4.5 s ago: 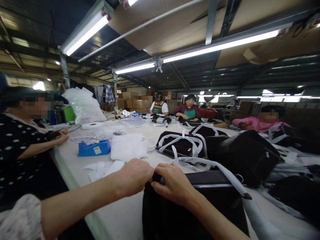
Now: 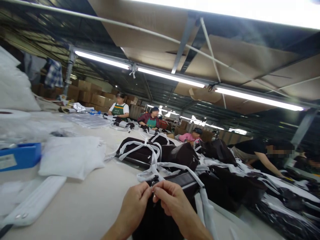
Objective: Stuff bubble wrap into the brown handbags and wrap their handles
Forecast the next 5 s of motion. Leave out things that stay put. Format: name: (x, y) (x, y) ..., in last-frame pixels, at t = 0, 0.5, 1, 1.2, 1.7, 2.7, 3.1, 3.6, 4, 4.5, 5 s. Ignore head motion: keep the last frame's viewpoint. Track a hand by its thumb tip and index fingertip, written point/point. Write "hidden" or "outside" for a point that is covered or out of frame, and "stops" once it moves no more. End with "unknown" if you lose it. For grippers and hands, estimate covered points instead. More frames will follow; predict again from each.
dark brown handbag with white-wrapped handles: (167, 207) (165, 210) (167, 210) (167, 211) (168, 209) (171, 210) (171, 212) (173, 214) (172, 211) (173, 206) (174, 208)
left hand: (153, 187)/(148, 200) (157, 188)/(154, 200) (159, 186)/(157, 199) (159, 184)/(157, 198) (158, 187)/(154, 199) (160, 189)/(157, 199) (162, 186)/(158, 200) (163, 189)/(156, 199) (163, 190)/(157, 200) (166, 190)/(158, 205) (159, 202)/(160, 203)
right hand: (153, 188)/(153, 193) (156, 186)/(157, 191) (158, 187)/(160, 179) (159, 188)/(161, 180) (159, 191)/(161, 189) (160, 192)/(164, 193) (160, 190)/(163, 189) (179, 201)/(177, 201) unknown

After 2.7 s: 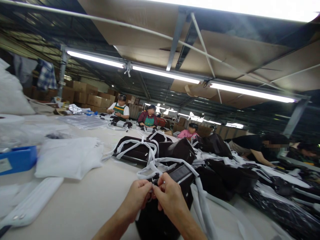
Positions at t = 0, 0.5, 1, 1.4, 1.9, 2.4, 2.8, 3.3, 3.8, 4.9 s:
left hand: (154, 183)/(152, 193) (155, 181)/(153, 193) (156, 183)/(151, 193) (157, 184)/(151, 194) (159, 184)/(152, 198) (152, 195)/(153, 196) (155, 194)/(150, 194) (153, 192)/(156, 196) (150, 190)/(158, 171) (153, 191)/(153, 196)
right hand: (154, 186)/(158, 187) (155, 184)/(157, 183) (171, 193)/(170, 194) unknown

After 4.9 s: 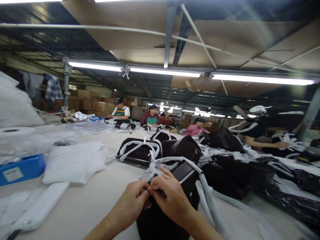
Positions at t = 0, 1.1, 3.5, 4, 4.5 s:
dark brown handbag with white-wrapped handles: (167, 201) (169, 199) (167, 193) (149, 153) (138, 129)
left hand: (150, 193)/(150, 198) (144, 201)/(147, 202) unknown
right hand: (154, 188)/(152, 195) (154, 198)/(150, 198) (172, 200)/(171, 190) unknown

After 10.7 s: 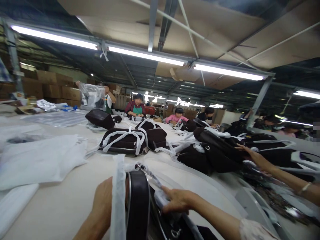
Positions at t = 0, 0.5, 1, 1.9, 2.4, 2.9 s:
dark brown handbag with beige lining: hidden (153, 205) (170, 213) (200, 228) (196, 222) (188, 208)
coiled white-wrapped strap: (162, 199) (183, 188) (151, 227) outside outside outside
right hand: (164, 217)/(161, 188) (193, 186)/(179, 190) outside/(151, 223) outside outside outside

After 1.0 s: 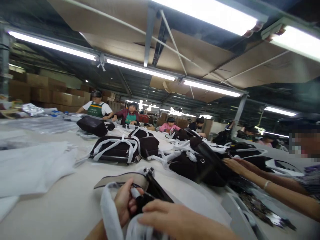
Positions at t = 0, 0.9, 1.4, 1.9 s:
dark brown handbag with beige lining: (159, 217) (187, 231) (184, 226) (176, 212)
coiled white-wrapped strap: (141, 228) outside outside outside
right hand: outside/(141, 224) outside outside outside

